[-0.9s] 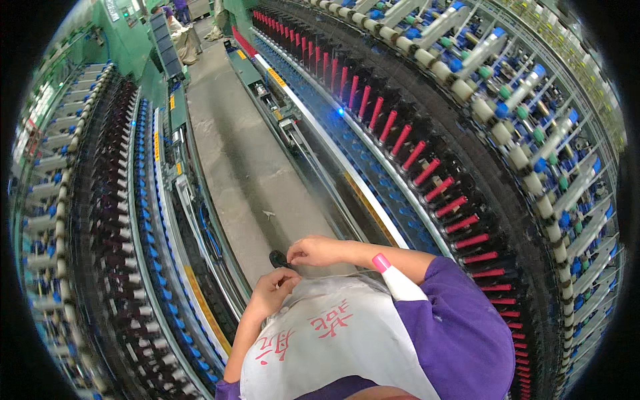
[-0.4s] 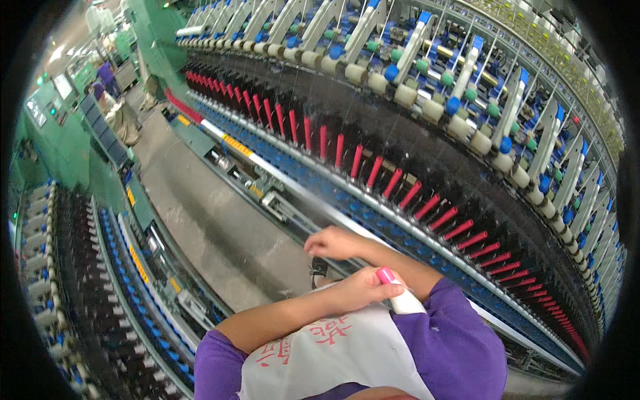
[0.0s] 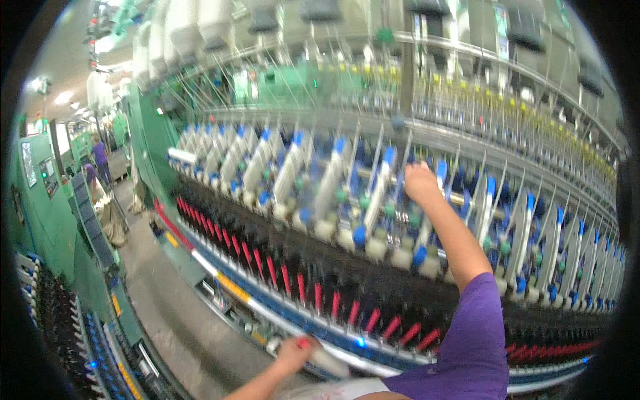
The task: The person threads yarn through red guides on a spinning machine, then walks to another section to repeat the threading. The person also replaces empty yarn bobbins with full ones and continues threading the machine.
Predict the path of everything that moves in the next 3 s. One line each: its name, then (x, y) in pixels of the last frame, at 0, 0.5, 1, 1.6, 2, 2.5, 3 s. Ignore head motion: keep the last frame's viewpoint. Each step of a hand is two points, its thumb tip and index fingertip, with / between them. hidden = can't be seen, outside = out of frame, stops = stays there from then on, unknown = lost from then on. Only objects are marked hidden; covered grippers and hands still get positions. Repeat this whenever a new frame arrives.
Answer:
empty grey bobbin tube: hidden outside outside (373, 147) (287, 193) (277, 187) (277, 187)
left hand: (316, 349)/(320, 349) (321, 334)/(329, 326) outside (336, 168)/(361, 135) (275, 197)/(289, 180) (169, 228)/(174, 223) (173, 155)/(176, 149)
right hand: (407, 181)/(409, 179) (415, 181)/(419, 176) (390, 238)/(394, 237) (389, 241)/(393, 239) (389, 242)/(393, 242) (415, 217)/(421, 220) (210, 158)/(214, 157)

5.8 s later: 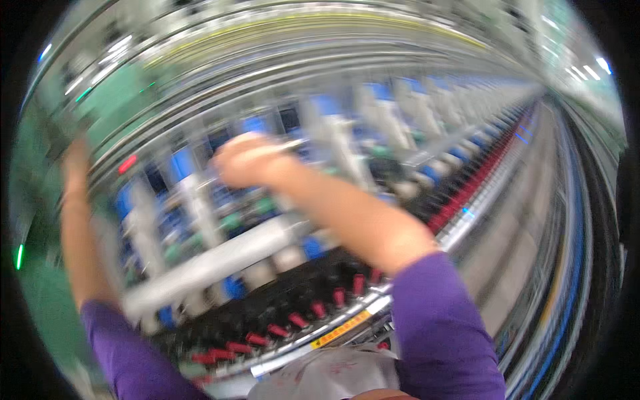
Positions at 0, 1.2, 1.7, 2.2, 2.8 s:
right hand: (222, 183)/(226, 179) (233, 178)/(236, 172) (230, 176)/(237, 170) (247, 194)/(254, 192) (493, 324)/(488, 322)

